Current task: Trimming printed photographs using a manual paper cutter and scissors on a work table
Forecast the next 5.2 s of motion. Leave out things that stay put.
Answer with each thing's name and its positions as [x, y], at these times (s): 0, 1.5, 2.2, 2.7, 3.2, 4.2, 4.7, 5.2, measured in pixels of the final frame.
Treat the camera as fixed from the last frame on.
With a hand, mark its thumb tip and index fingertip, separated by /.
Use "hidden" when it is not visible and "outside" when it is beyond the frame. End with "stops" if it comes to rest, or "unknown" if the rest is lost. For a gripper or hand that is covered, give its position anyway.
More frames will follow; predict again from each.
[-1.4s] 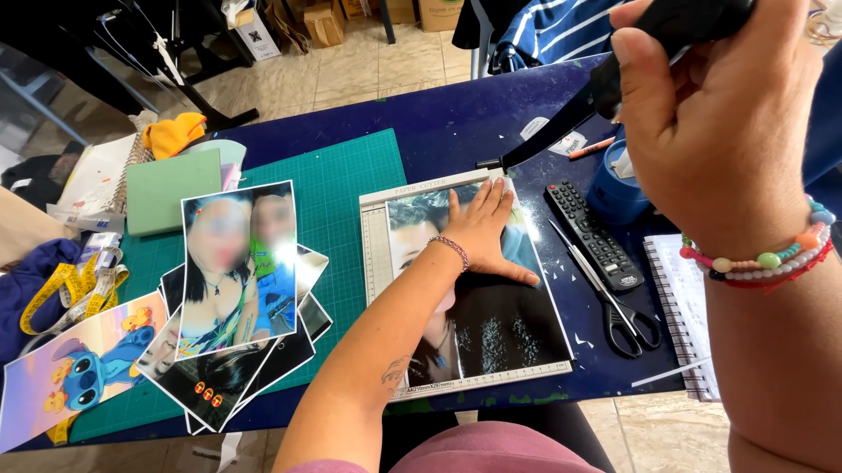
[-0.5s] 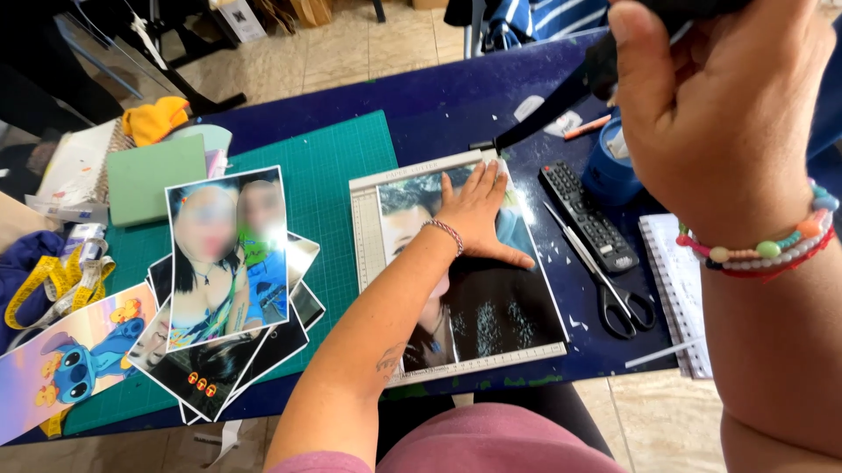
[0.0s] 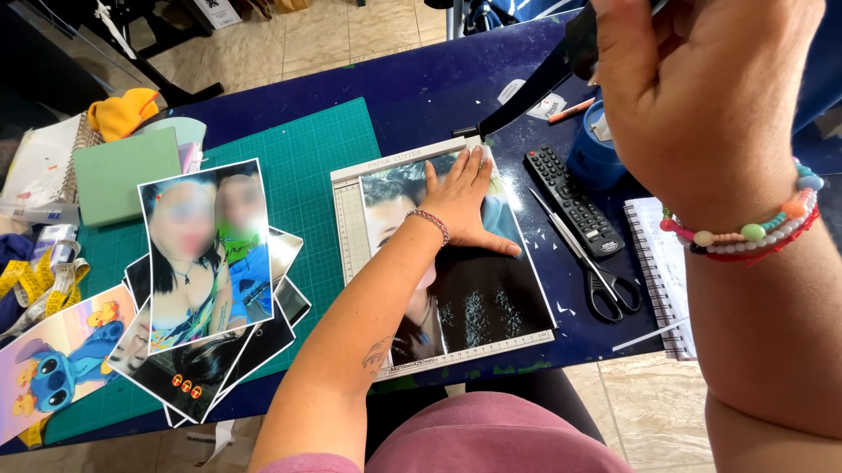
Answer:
paper cutter blade arm with black handle: [579, 50] [580, 177] [591, 237] [574, 103] [583, 119] [588, 282] [561, 309] [549, 285]
photo of couple in dark clothes: [455, 255] [443, 255] stops
right hand: outside/[672, 51] [627, 188]/[666, 136] [647, 266]/[684, 242] [643, 61]/[620, 45] [629, 100]/[621, 57] [621, 341]/[663, 335] [580, 394]/[601, 386] [587, 391]/[593, 345]

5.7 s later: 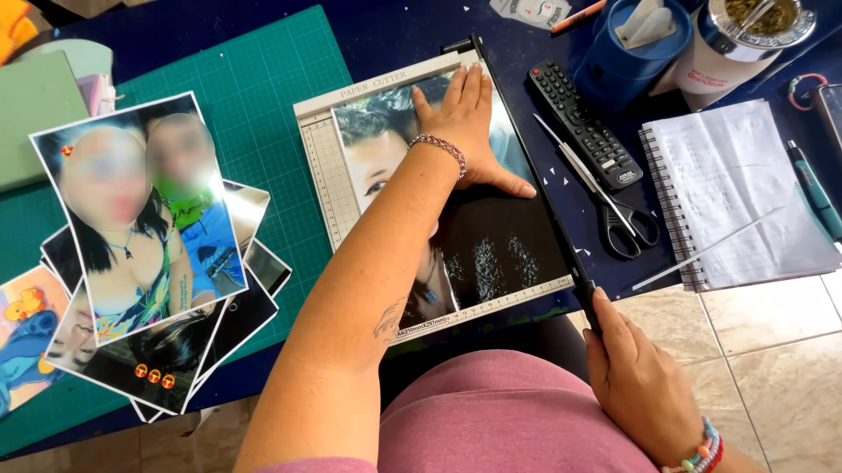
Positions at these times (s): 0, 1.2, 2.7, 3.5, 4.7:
paper cutter blade arm with black handle: [555, 223] [733, 44] outside outside outside
photo of couple in dark clothes: [447, 197] [404, 262] [483, 270] [446, 200] [465, 220]
left hand: [534, 201]/[486, 75] [444, 275]/[439, 229] [623, 215]/[622, 232] [457, 220]/[432, 120] [531, 208]/[492, 93]
right hand: [592, 339]/[600, 293] [795, 13]/outside unknown

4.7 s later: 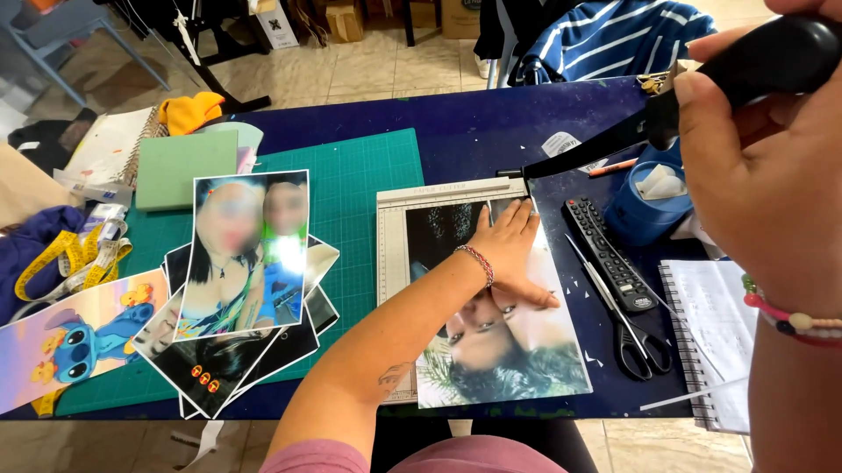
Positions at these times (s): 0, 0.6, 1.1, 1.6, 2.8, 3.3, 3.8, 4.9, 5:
paper cutter blade arm with black handle: [660, 118] [660, 119] [662, 126] [654, 130] [643, 307] [577, 344] [630, 340] [653, 265] [650, 261]
photo of couple in dark clothes: [495, 297] [494, 288] [492, 288] [491, 290] [491, 289] [485, 291] [486, 297] [367, 142] [377, 100]
left hand: [557, 309]/[537, 213] [555, 299]/[533, 202] [553, 300]/[534, 204] [553, 300]/[535, 205] [553, 301]/[533, 203] [552, 303]/[533, 204] [545, 303]/[525, 210] [259, 190]/[267, 160] [306, 153]/[321, 117]
right hand: [692, 75]/[764, 15] [691, 82]/[699, 63] [690, 89]/[702, 65] [701, 75]/[703, 99] [681, 377]/[738, 361] [594, 467]/[609, 445] [666, 408]/[695, 418] [706, 305]/[735, 277] [704, 302]/[730, 282]

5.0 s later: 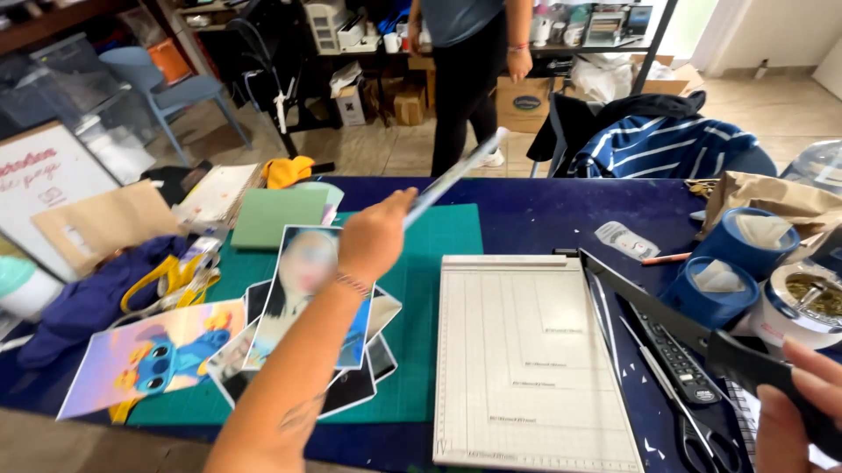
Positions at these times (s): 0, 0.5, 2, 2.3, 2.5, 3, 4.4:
photo of couple in dark clothes: [450, 180] [462, 220] [455, 228] stops
photo of woman and person in green shirt: [311, 297] [311, 297] [330, 292] [327, 291] [343, 291] [339, 252] [376, 356]
black-handled scissors: [682, 410] [682, 410] [682, 410] [682, 410] [682, 410] [682, 410] [678, 457]
left hand: [394, 217]/[412, 190] [445, 242]/[477, 233] [326, 289]/[266, 263] [303, 268]/[277, 246] [308, 259]/[296, 232] [277, 228]/[283, 217] [328, 353]/[331, 344]
right hand: [769, 389]/[795, 372] [784, 412]/[825, 398] unknown

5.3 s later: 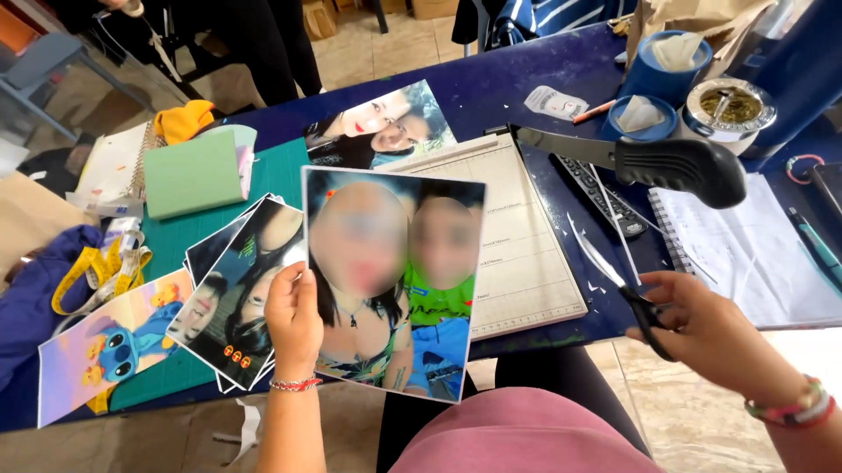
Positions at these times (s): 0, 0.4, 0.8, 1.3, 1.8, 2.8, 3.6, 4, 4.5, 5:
photo of woman and person in green shirt: [392, 280] [416, 284] [422, 285] [432, 279] [434, 269] stops
black-handled scissors: [629, 292] [610, 279] [582, 279] [602, 293] [601, 341] [668, 368] [635, 383] [623, 396] [629, 402] [629, 352]
left hand: [305, 276]/[305, 265] [330, 264]/[336, 255] [337, 256]/[343, 248] [369, 218]/[374, 210] [596, 326]/[600, 300] [628, 232]/[580, 245] [594, 244]/[610, 226] [622, 233]/[627, 235] [610, 227]/[610, 233] [342, 359]/[313, 340]
right hand: [644, 333]/[643, 279] [641, 316]/[590, 286] [606, 311]/[563, 282] [647, 311]/[577, 299] [655, 364]/[574, 357] [725, 396]/[639, 385] [699, 412]/[611, 402] [686, 428]/[604, 418] [698, 435]/[608, 424] [645, 402]/[605, 359]

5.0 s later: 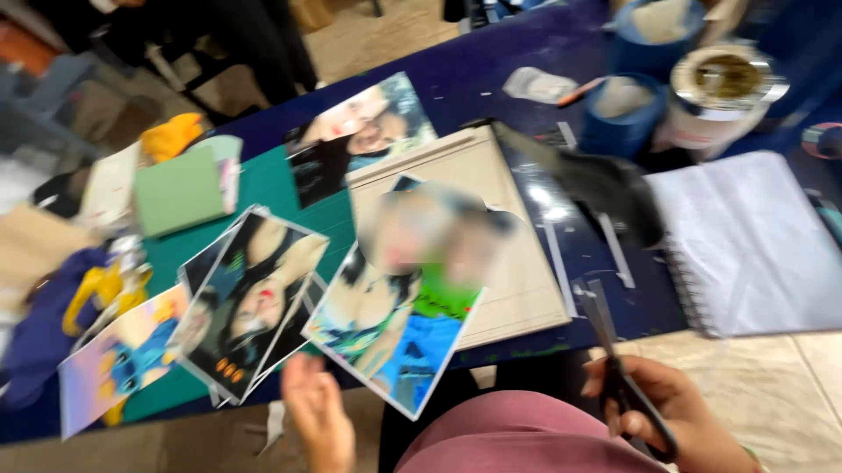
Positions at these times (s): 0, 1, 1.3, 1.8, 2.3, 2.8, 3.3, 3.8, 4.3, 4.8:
photo of woman and person in green shirt: [412, 289] [379, 305] [398, 312] [408, 316] [408, 317] [440, 364] [455, 393] [456, 395] [449, 385] [386, 281]
black-handled scissors: [614, 365] [568, 343] [578, 336] [586, 331] [585, 330] [592, 326] [594, 311] [598, 310] [614, 305] [508, 300]
left hand: [323, 373]/[295, 355] [314, 380]/[289, 352] [322, 379]/[291, 356] [328, 384]/[295, 363] [329, 381]/[301, 359] [319, 373]/[321, 332] [335, 380]/[347, 342] [335, 379]/[346, 342] [333, 376]/[340, 340] [365, 382]/[353, 343]
right hand: [628, 422]/[592, 370] [563, 384]/[544, 340] [572, 381]/[550, 335] [578, 376]/[561, 335] [575, 373]/[561, 335] [610, 364]/[566, 334] [621, 359]/[607, 367] [616, 357]/[587, 348] [611, 351]/[583, 313] [479, 338]/[491, 315]

